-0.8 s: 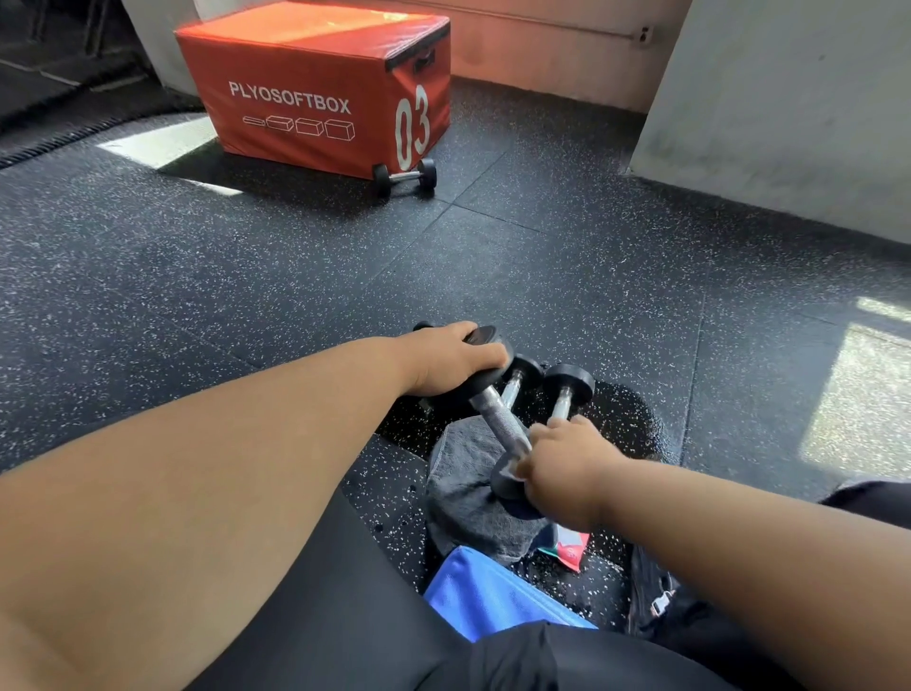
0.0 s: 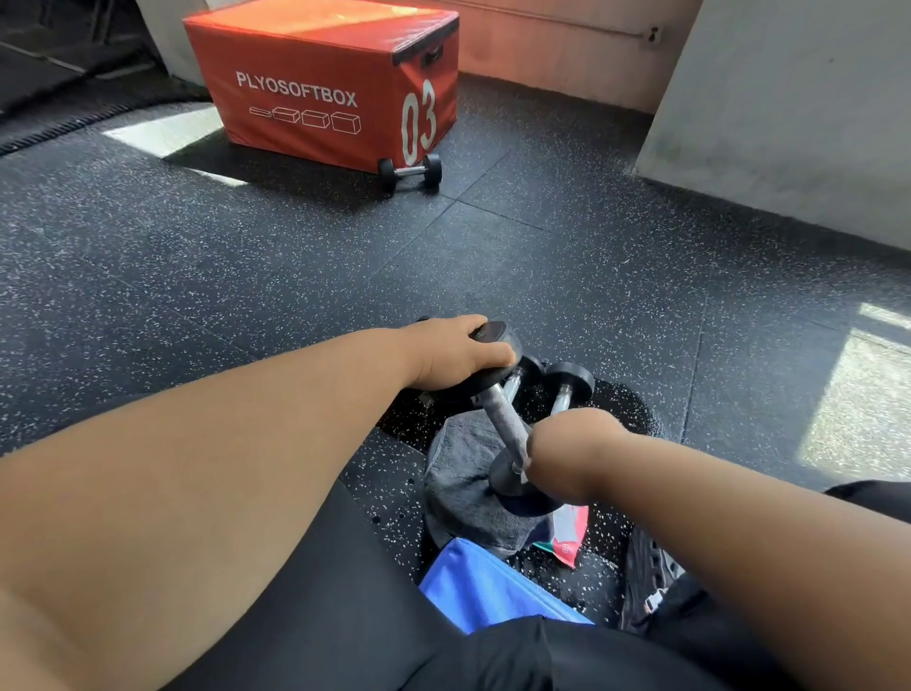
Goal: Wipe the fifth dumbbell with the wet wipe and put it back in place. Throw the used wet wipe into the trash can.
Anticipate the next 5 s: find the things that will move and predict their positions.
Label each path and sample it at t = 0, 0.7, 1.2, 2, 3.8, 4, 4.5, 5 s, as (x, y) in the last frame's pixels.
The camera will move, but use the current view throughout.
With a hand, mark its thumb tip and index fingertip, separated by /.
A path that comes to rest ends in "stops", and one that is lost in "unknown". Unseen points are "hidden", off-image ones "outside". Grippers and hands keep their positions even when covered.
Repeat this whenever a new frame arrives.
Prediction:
black dumbbell with chrome handle: (504, 420) (505, 420) (512, 414) (586, 409) (601, 441) stops
white wet wipe: (525, 453) (528, 447) (550, 403) hidden (653, 426) (688, 426) (837, 429) outside
left hand: (519, 356)/(486, 321) (519, 353)/(486, 321) (525, 342)/(492, 314) (582, 333)/(557, 300) (570, 351)/(556, 344) (597, 361)/(583, 347) (715, 386)/(684, 367) (865, 422)/(832, 389)
right hand: (534, 462)/(551, 468) (536, 471)/(524, 472) (541, 388)/(542, 396) (576, 370)/(574, 379) (648, 424)/(649, 423) (694, 415)/(683, 421) (831, 422)/(835, 432) outside

